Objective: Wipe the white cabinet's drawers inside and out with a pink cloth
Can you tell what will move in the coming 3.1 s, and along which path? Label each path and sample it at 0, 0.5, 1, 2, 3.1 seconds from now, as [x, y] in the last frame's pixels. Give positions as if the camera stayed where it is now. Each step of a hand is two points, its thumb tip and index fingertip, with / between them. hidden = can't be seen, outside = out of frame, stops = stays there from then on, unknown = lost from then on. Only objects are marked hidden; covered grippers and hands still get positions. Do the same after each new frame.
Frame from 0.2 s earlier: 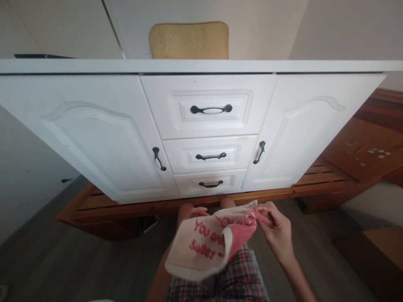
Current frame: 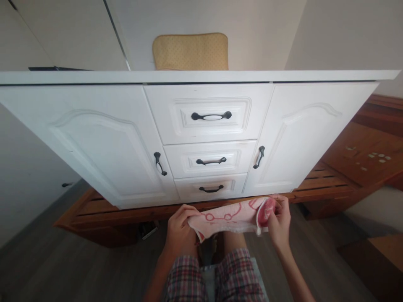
pink printed cloth: [230, 218] [215, 204] [178, 206] [201, 215] [209, 243]
left hand: [197, 218]/[201, 218] [185, 189]/[187, 187] [175, 192]/[185, 194] [169, 213]/[167, 209] [208, 235]/[208, 225]
right hand: [266, 204]/[268, 201] [248, 192]/[258, 194] [235, 200]/[233, 188] [234, 209]/[235, 211] [211, 231]/[213, 235]

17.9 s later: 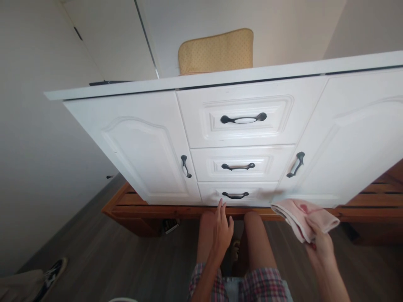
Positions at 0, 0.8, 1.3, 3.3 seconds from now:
pink printed cloth: [305, 218] [389, 272] [300, 216] [234, 232]
white drawer with black handle: [236, 195] [239, 208] [240, 228] [245, 250]
left hand: [227, 217]/[226, 203] [239, 216]/[241, 215] [241, 241]/[246, 237] [253, 293]/[249, 257]
right hand: [302, 218]/[305, 215] [380, 266]/[377, 265] [300, 219]/[300, 212] [232, 238]/[221, 233]

